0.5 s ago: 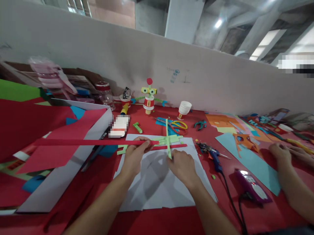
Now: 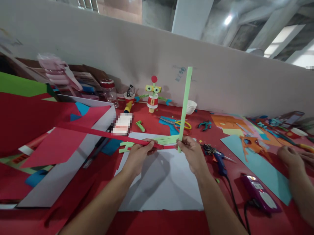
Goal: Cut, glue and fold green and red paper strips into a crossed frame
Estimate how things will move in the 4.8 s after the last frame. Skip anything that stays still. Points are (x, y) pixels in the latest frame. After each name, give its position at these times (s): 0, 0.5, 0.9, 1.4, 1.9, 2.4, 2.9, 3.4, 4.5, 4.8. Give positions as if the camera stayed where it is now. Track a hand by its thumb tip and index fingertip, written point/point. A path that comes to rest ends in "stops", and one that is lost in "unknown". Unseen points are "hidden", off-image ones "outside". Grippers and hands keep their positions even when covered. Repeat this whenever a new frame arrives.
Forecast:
long red paper strip: (108, 135) (121, 138) (122, 138) (123, 138) (124, 140) (119, 141) (117, 138) (121, 140) (118, 142) (119, 142)
light green paper strip: (184, 109) (180, 130) (182, 125) (183, 119) (181, 119) (174, 127) (170, 130) (170, 135) stops
left hand: (157, 141)/(156, 144) (162, 145)/(161, 148) (162, 146)/(161, 148) (167, 153)/(162, 151) (166, 156)/(161, 152) (165, 153)/(158, 150) stops
right hand: (177, 139)/(178, 142) (169, 144)/(172, 149) (169, 145)/(173, 149) (169, 145)/(172, 150) (168, 145)/(170, 150) (172, 143)/(167, 144) (176, 145)/(174, 154) (167, 151)/(166, 156) (174, 145)/(169, 149) (176, 145)/(175, 152)

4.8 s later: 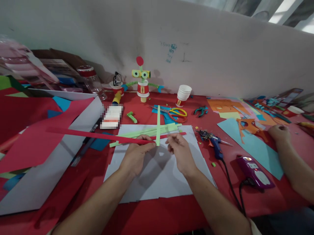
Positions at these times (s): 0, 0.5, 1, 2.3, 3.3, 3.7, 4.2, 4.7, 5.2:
long red paper strip: (103, 136) (101, 136) (104, 138) (220, 142) (179, 114) (170, 111) (162, 109) (171, 102) (168, 108)
light green paper strip: (158, 124) (160, 121) (157, 123) (162, 123) (86, 115) (97, 138) (106, 139) (97, 139) (108, 135)
left hand: (156, 144)/(150, 142) (157, 144)/(154, 142) (158, 144)/(155, 143) (161, 144)/(158, 140) (159, 142)/(156, 138) (164, 146)/(159, 144) (159, 143)/(154, 141) stops
right hand: (169, 134)/(168, 142) (158, 143)/(158, 147) (158, 142)/(158, 146) (158, 149)/(158, 150) (162, 143)/(163, 149) (163, 141)/(164, 145) (167, 137)/(166, 140) (159, 143)/(159, 144) (160, 142)/(159, 145)

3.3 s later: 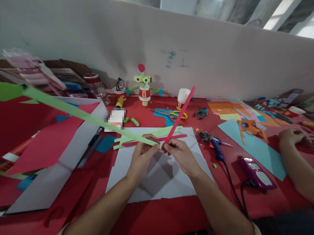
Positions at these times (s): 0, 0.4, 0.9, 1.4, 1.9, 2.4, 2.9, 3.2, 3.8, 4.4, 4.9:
long red paper strip: (180, 116) (170, 114) (163, 112) (172, 106) (169, 111) (170, 110) (167, 111) (165, 112) (156, 111) (139, 128) (120, 135)
light green paper strip: (93, 119) (103, 140) (111, 141) (103, 142) (113, 137) (102, 140) (101, 140) (111, 145) (223, 161) (195, 123) (181, 109)
left hand: (160, 144)/(157, 140) (165, 148)/(161, 146) (161, 145)/(156, 143) (161, 145)/(157, 144) (160, 146)/(157, 143) (161, 146)/(158, 142) (163, 146)/(158, 140) (162, 146)/(159, 141) (161, 145)/(158, 142) (161, 143)/(161, 142) (163, 146)/(162, 144)
right hand: (164, 145)/(165, 150) (164, 143)/(165, 146) (168, 138)/(167, 142) (161, 145)/(161, 146) (162, 144)/(161, 146) (163, 143)/(163, 144) (162, 143)/(163, 144) (163, 144)/(164, 144) (159, 149)/(157, 144) (162, 144)/(162, 146) (166, 140)/(165, 142)

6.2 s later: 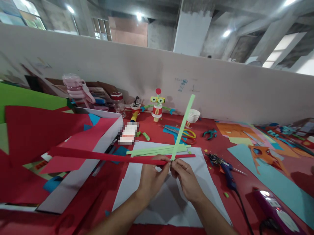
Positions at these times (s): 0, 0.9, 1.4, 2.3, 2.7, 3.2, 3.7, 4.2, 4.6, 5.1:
long red paper strip: (110, 157) (122, 152) (133, 151) (131, 192) (223, 178) (199, 147) (192, 141) (191, 122) (183, 120) (176, 127)
light green paper strip: (183, 127) (181, 127) (175, 125) (179, 124) (158, 120) (152, 129) (142, 135) (113, 159) (116, 163) (122, 153)
right hand: (172, 161)/(174, 172) (173, 159)/(172, 164) (175, 159)/(171, 161) (172, 161)/(171, 163) (168, 166)/(166, 163) (171, 161)/(170, 165) (173, 160)/(173, 167) (171, 162)/(168, 162) (172, 163)/(170, 166) (174, 162)/(172, 167)

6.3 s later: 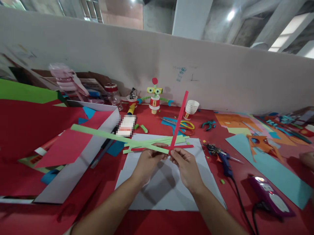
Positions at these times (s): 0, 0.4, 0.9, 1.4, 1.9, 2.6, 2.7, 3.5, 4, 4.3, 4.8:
long red paper strip: (179, 121) (174, 123) (165, 122) (143, 126) (138, 135) (123, 148) (125, 148) (118, 153) (125, 147) (128, 147) (127, 148)
light green paper strip: (121, 139) (110, 149) (209, 153) (195, 135) (187, 135) (174, 122) (175, 120) (175, 124) (175, 122) (176, 120) (177, 124)
left hand: (168, 154)/(167, 147) (168, 155)/(166, 149) (168, 152)/(168, 149) (167, 150)/(167, 151) (168, 152)/(167, 152) (168, 152)/(166, 152) (168, 152)/(166, 152) (168, 150)/(168, 151) (168, 150)/(167, 150) (168, 151)/(167, 152) (168, 152)/(167, 155)
right hand: (170, 150)/(169, 152) (169, 152)/(167, 153) (166, 155)/(164, 156) (169, 154)/(167, 154) (170, 153)/(170, 157) (168, 152)/(166, 153) (168, 152)/(166, 153) (169, 152)/(166, 156) (168, 154)/(166, 154) (168, 154)/(168, 159) (167, 156)/(167, 155)

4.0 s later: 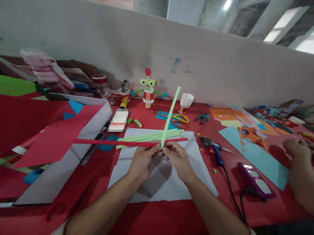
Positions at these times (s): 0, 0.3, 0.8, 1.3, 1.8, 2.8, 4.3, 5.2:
long red paper strip: (118, 143) (121, 142) (121, 144) (120, 144) (122, 142) (218, 174) (191, 127) (203, 127)
light green paper strip: (170, 116) (171, 114) (172, 118) (169, 114) (167, 118) (162, 114) (139, 118) (139, 120)
left hand: (163, 144)/(162, 144) (164, 145)/(162, 147) stops

